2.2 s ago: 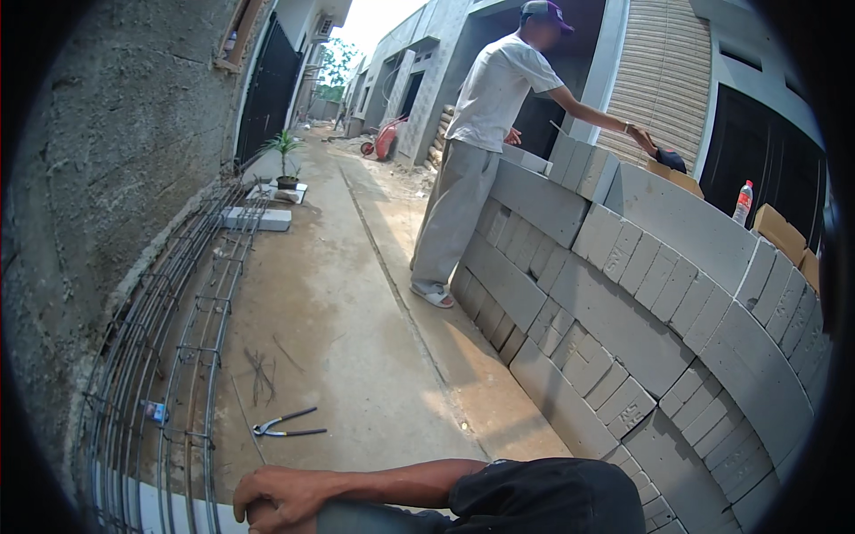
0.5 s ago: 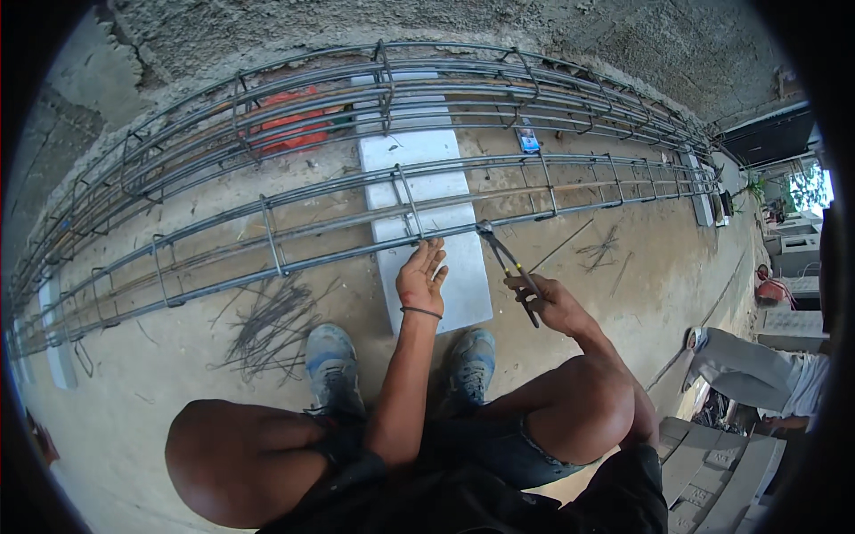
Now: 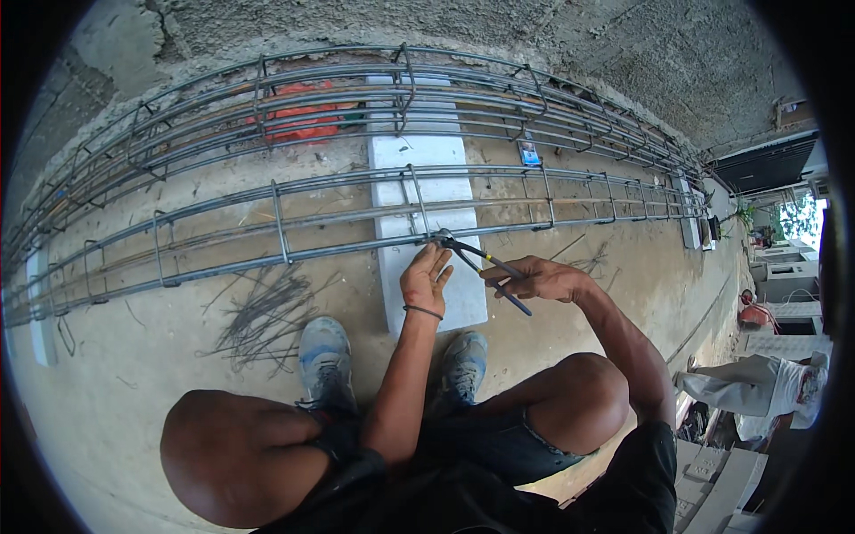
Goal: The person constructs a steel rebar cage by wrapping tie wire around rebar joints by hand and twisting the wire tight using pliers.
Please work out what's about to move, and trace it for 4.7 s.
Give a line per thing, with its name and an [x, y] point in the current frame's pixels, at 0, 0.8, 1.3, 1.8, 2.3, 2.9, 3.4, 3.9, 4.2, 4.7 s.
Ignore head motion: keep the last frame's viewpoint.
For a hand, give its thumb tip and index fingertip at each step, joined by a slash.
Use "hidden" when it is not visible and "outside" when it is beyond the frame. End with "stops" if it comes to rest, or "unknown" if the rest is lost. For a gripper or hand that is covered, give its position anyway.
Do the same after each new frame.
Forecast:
tie-wire pliers with dark handles: [478, 263] [486, 245] [476, 262] [490, 263] [462, 289] [477, 282] [476, 269] [480, 292] [477, 268] [478, 281]
left hand: [429, 245]/[433, 242] [437, 247]/[442, 244] [437, 249]/[444, 246] [469, 228]/[481, 246] [435, 236]/[433, 256] [461, 234]/[457, 253] [468, 234]/[482, 236] [474, 242]/[469, 263] [464, 240]/[475, 246] [466, 235]/[462, 256]
right hand: [510, 291]/[486, 274] [525, 262]/[501, 252] [511, 292]/[507, 279] [516, 304]/[510, 274] [449, 318]/[451, 329] [500, 314]/[520, 295] [518, 304]/[520, 293] [488, 316]/[478, 328] [518, 303]/[519, 295] [499, 307]/[503, 319]

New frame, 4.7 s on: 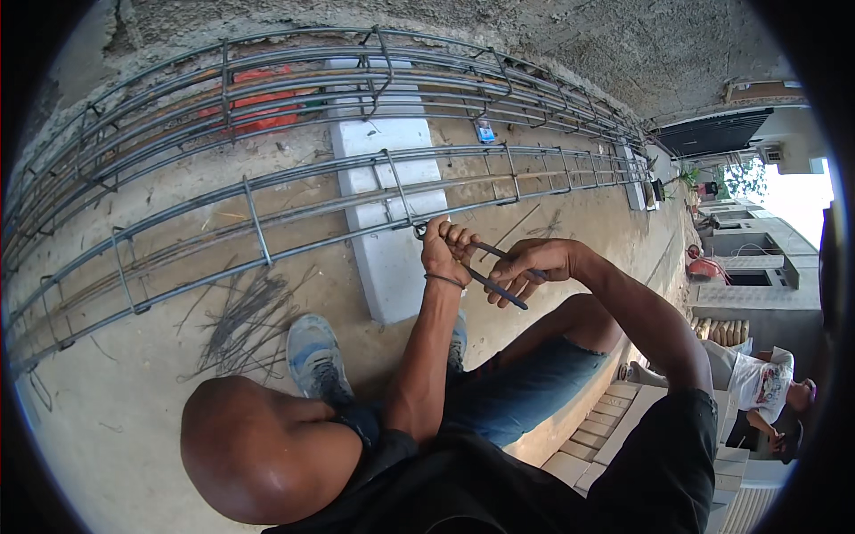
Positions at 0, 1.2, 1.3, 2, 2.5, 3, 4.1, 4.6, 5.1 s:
tie-wire pliers with dark handles: [470, 259] [469, 242] [461, 250] [507, 265] [458, 291] stops
thin piece of tie wire: [569, 252] [569, 252] [569, 252] [569, 252] [569, 252] [566, 254] [575, 229] [576, 236] [542, 173]
left hand: [444, 215]/[443, 235] [420, 217]/[432, 218] [419, 220]/[431, 221] [423, 228]/[419, 229] [400, 226]/[390, 226] [389, 224]/[387, 223] [556, 187]/[562, 188] [535, 168]/[545, 160] [456, 92]/[462, 73]
right hand: [492, 281]/[491, 292] [510, 269]/[505, 245] [495, 286]/[491, 258] [536, 255]/[530, 260] [486, 281]/[482, 274] [556, 272]/[556, 276] [546, 263]/[540, 264] [557, 263]/[545, 247] [558, 228]/[554, 219]

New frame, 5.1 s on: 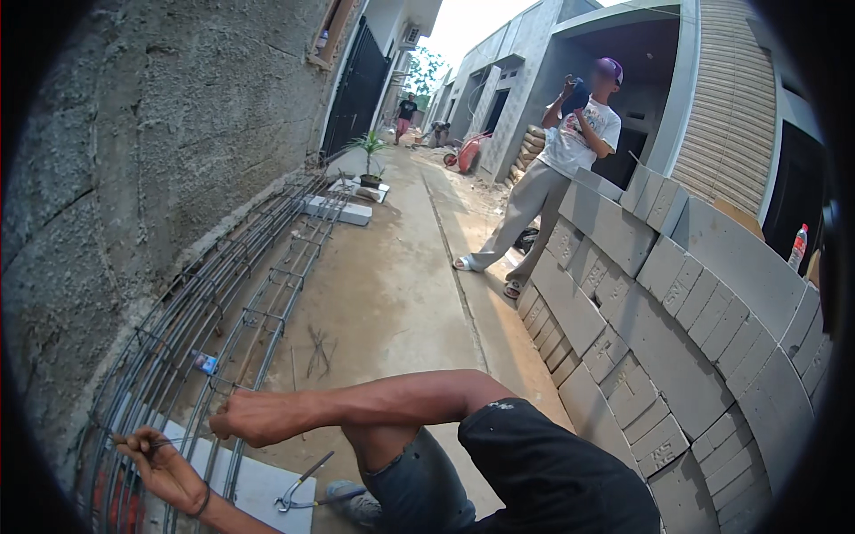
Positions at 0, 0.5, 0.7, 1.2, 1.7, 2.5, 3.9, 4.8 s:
thin piece of tie wire: [180, 438] [173, 459] [172, 457] [184, 457] [185, 466] [192, 467] [198, 420] [204, 414]
left hand: [125, 446]/[116, 427] [107, 467]/[110, 452] [105, 467]/[106, 445] [110, 451]/[121, 442] [118, 467]/[127, 454] [126, 473]/[129, 477] [195, 421]/[217, 418] [214, 420]/[213, 400]
right hand: [239, 430]/[232, 428] [219, 448]/[221, 445] [221, 455]/[219, 459] [232, 454]/[237, 459] [234, 460]/[234, 460] [239, 462]/[240, 463] [223, 405]/[212, 401] [210, 394]/[203, 389]

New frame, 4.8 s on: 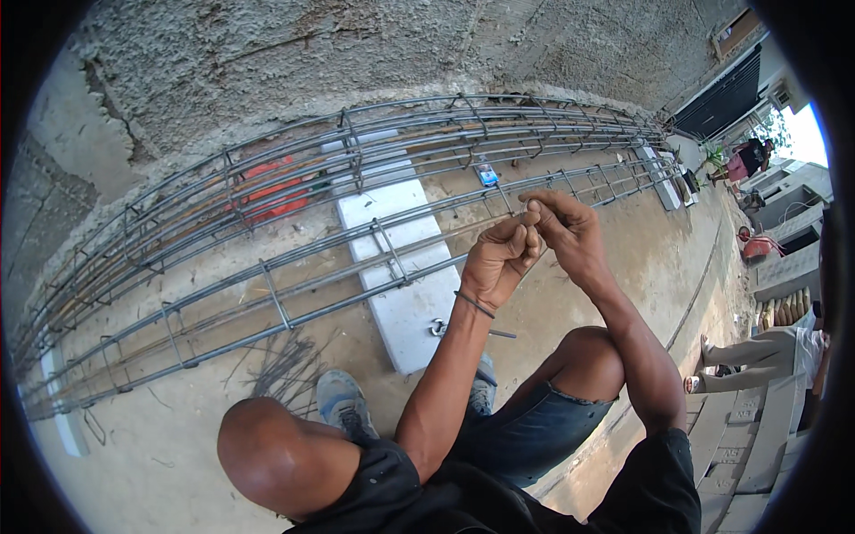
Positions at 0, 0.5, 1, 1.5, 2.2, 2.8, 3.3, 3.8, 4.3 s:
thin piece of tie wire: [525, 218] [518, 214] [498, 217] [502, 215] [471, 213] [461, 214] [482, 207] [507, 202] [504, 209]
left hand: [519, 229]/[534, 215] [523, 214]/[524, 216] [479, 216]/[497, 214] [486, 213]/[504, 219] [453, 202]/[464, 211] [417, 188]/[430, 191] [447, 196]/[458, 198] [498, 210]/[494, 197] [497, 216]/[487, 199]
right hand: [534, 207]/[527, 197] [533, 211]/[528, 201] [508, 222]/[505, 211] [513, 221]/[512, 209] [489, 229]/[490, 225] [501, 243]/[491, 217] [508, 231]/[500, 199] [519, 210]/[521, 214] [514, 222]/[518, 212]

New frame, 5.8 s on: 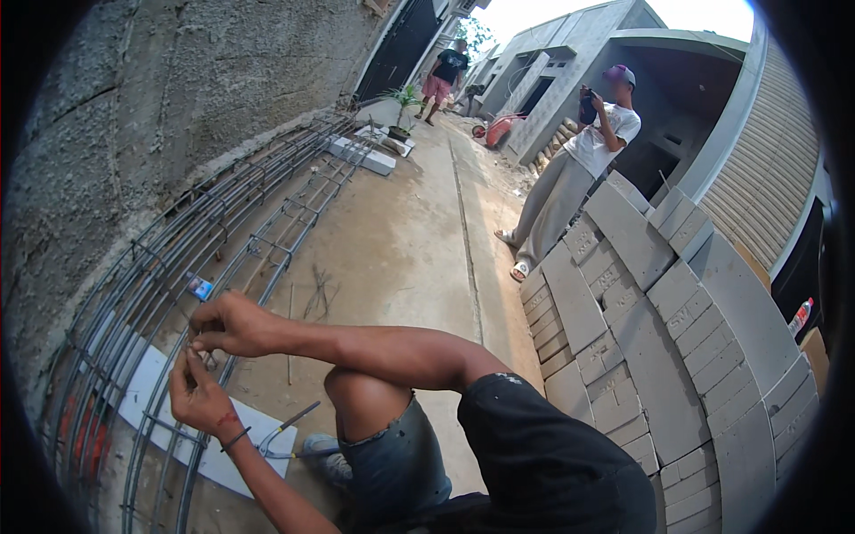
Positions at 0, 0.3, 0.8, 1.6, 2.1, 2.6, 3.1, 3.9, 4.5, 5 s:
thin piece of tie wire: [195, 342] [191, 316] [176, 330] [158, 346] [137, 394] [144, 395] [142, 401] [146, 401] [165, 397] [161, 413]
left hand: [189, 350]/[183, 347] [155, 355]/[135, 344] unknown
right hand: [203, 357]/[207, 344] [201, 331]/[204, 323] [204, 388]/[200, 384] [178, 361]/[174, 352] [161, 398]/[155, 394] [155, 390]/[158, 388] [137, 394]/[137, 388] [152, 407]/[152, 401] [151, 403]/[156, 391] [160, 402]/[156, 397]

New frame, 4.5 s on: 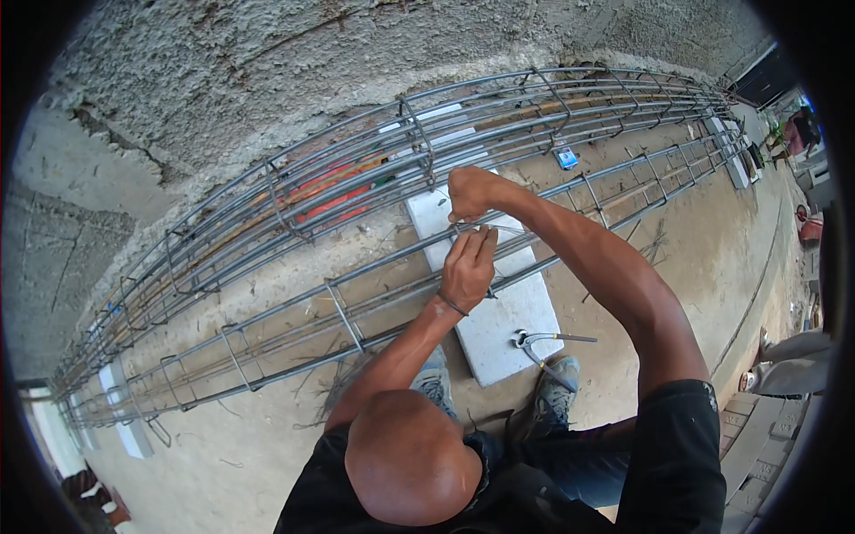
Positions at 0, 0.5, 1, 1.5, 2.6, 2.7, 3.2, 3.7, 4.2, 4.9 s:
tie-wire pliers with dark handles: [548, 348] [548, 348] [548, 348] [548, 348] [530, 206] [517, 211] [503, 213] [497, 200] [484, 183] [467, 157]
thin piece of tie wire: [478, 227] [462, 237] [458, 199] [455, 198] [476, 193] [476, 194] [476, 192] [474, 191] [462, 208] hidden
left hand: [485, 248]/[494, 231] [491, 260]/[497, 242] [453, 217]/[458, 214] [462, 215]/[454, 213] [458, 222]/[464, 210] [459, 223]/[464, 210] [458, 219]/[464, 205] [456, 219]/[462, 201] [473, 216]/[486, 188] [484, 175]/[477, 192]
right hand: [453, 218]/[468, 213] [465, 225]/[464, 218] [475, 180]/[472, 178] [478, 201]/[464, 185] [569, 208]/[560, 194] [554, 203]/[545, 191] [548, 220]/[534, 201] [528, 185]/[523, 174] [489, 163]/[487, 153] [448, 128]/[498, 104]

